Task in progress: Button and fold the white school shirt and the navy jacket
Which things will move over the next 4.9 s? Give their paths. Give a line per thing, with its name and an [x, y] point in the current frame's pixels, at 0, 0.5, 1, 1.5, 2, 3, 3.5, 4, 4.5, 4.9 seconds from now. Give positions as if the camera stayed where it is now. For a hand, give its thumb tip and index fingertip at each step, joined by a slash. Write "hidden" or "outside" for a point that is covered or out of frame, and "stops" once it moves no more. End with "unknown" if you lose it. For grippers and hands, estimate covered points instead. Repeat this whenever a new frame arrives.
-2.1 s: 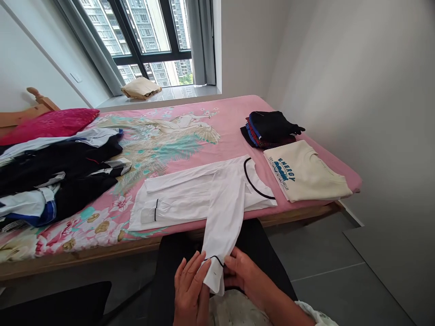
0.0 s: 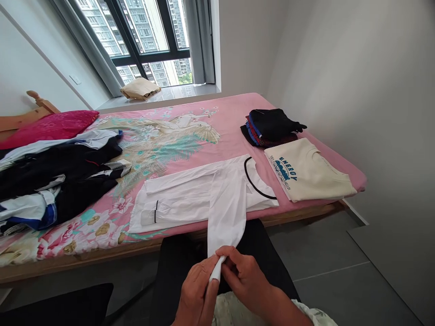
white school shirt with dark trim: [204, 195] [201, 193] [199, 186] [197, 194] stops
left hand: [217, 281]/[220, 256] [207, 264]/[220, 247] [168, 184]/[175, 174] [155, 178]/[153, 184] [151, 184]/[148, 188] [176, 181]/[181, 176] [178, 181]/[178, 176] [163, 176]/[164, 179] [184, 184]/[182, 175] [187, 189]/[181, 175]
right hand: [222, 267]/[214, 255] [256, 210]/[246, 202] [243, 178]/[234, 175] [235, 162]/[234, 164] [205, 177]/[203, 173] [188, 183]/[183, 179] [215, 164]/[213, 161] [223, 160]/[223, 162] [197, 180]/[204, 170] [199, 178]/[213, 165]

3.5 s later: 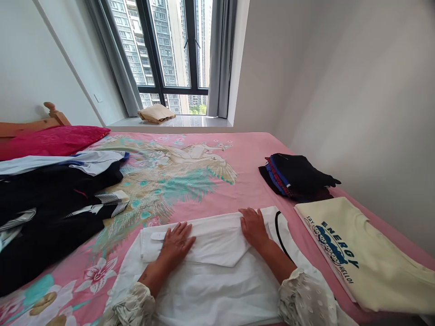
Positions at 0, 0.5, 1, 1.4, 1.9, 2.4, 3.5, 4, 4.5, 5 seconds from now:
white school shirt with dark trim: [217, 270] [215, 267] [215, 266] [215, 266] [215, 266] [215, 266] [215, 266] [209, 277] [216, 277] [231, 279]
left hand: [190, 237]/[189, 225] [171, 227]/[172, 229] [198, 242]/[196, 225] [202, 252]/[194, 225] unknown
right hand: [241, 217]/[237, 211] [251, 211]/[249, 213] [217, 240]/[225, 222] [221, 239]/[237, 217] [238, 219]/[255, 209] [229, 227]/[237, 212] [217, 257]/[224, 233] [269, 249]/[269, 242] [307, 250]/[304, 247] [320, 249]/[316, 247]

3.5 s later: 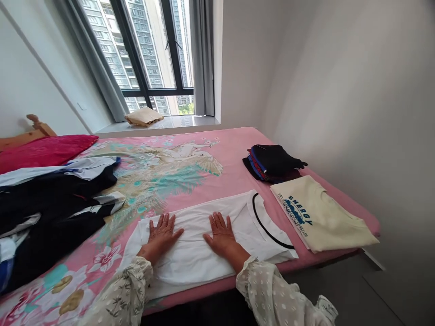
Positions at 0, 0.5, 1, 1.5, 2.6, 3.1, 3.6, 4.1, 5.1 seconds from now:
white school shirt with dark trim: [204, 243] [198, 248] [203, 247] [211, 243] [214, 231] [214, 233] [214, 249] [214, 249] [211, 247]
left hand: [182, 229]/[176, 216] [237, 262]/[238, 247] [278, 271]/[271, 248] [295, 271]/[286, 245] [280, 241]/[282, 241] [275, 240]/[274, 233] [247, 265]/[245, 243] [107, 305]/[110, 285] [128, 266]/[133, 248]
right hand: [205, 234]/[211, 216] [243, 222]/[245, 218] [274, 219]/[272, 218] [280, 216]/[278, 215] [296, 279]/[286, 255] [298, 275]/[290, 255] [257, 276]/[254, 256] [192, 288]/[187, 266] [160, 224]/[157, 221]

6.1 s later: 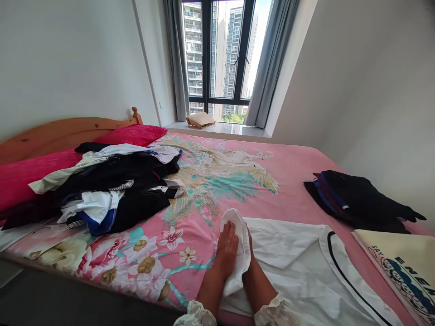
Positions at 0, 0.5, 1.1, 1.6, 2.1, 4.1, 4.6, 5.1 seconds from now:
white school shirt with dark trim: [289, 267] [286, 267] [297, 266] [297, 266] [297, 266] [326, 268] stops
left hand: [235, 237]/[233, 225] [247, 250]/[242, 231] [254, 266]/[251, 242] [237, 315]/[245, 293] [224, 297]/[229, 276] [350, 265]/[335, 244] [333, 259]/[325, 241] [315, 241]/[306, 230]

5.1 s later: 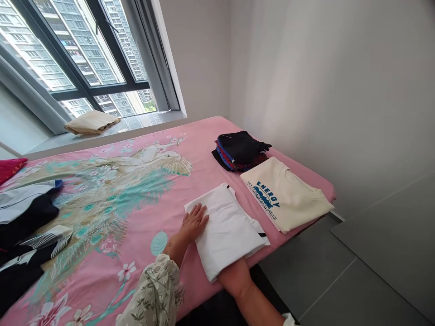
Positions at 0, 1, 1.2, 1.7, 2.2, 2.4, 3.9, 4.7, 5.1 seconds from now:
white school shirt with dark trim: [226, 229] [222, 225] [220, 225] [219, 225] [220, 227] [220, 227] [227, 228] [201, 270] [202, 268]
left hand: [208, 216]/[206, 207] [251, 252]/[240, 220] [226, 228]/[226, 217] [215, 229]/[216, 220] [229, 228]/[231, 217] [229, 215]/[228, 203] [212, 236]/[212, 221] [163, 256]/[167, 258] [167, 242]/[162, 234]

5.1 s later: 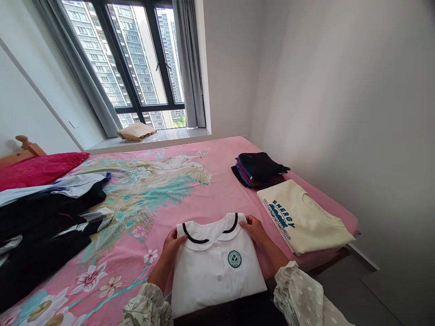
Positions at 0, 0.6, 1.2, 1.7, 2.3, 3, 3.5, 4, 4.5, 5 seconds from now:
white school shirt with dark trim: [216, 264] [217, 263] [217, 262] [218, 263] [218, 263] [212, 225] [214, 243] stops
left hand: [190, 234]/[186, 227] [180, 240]/[181, 244] [182, 299]/[181, 297] [198, 300]/[200, 297] [182, 289]/[185, 282] [180, 241]/[180, 228] [214, 261]/[214, 244] [214, 263]/[213, 245] [201, 258]/[195, 241] [194, 243]/[193, 229]
right hand: [240, 222]/[240, 218] [248, 227]/[249, 230] [258, 281]/[254, 280] [237, 295]/[236, 295] [258, 277]/[251, 274] [245, 227]/[241, 217] [224, 250]/[220, 235] [229, 255]/[226, 237] [227, 251]/[223, 235] [223, 240]/[219, 227]

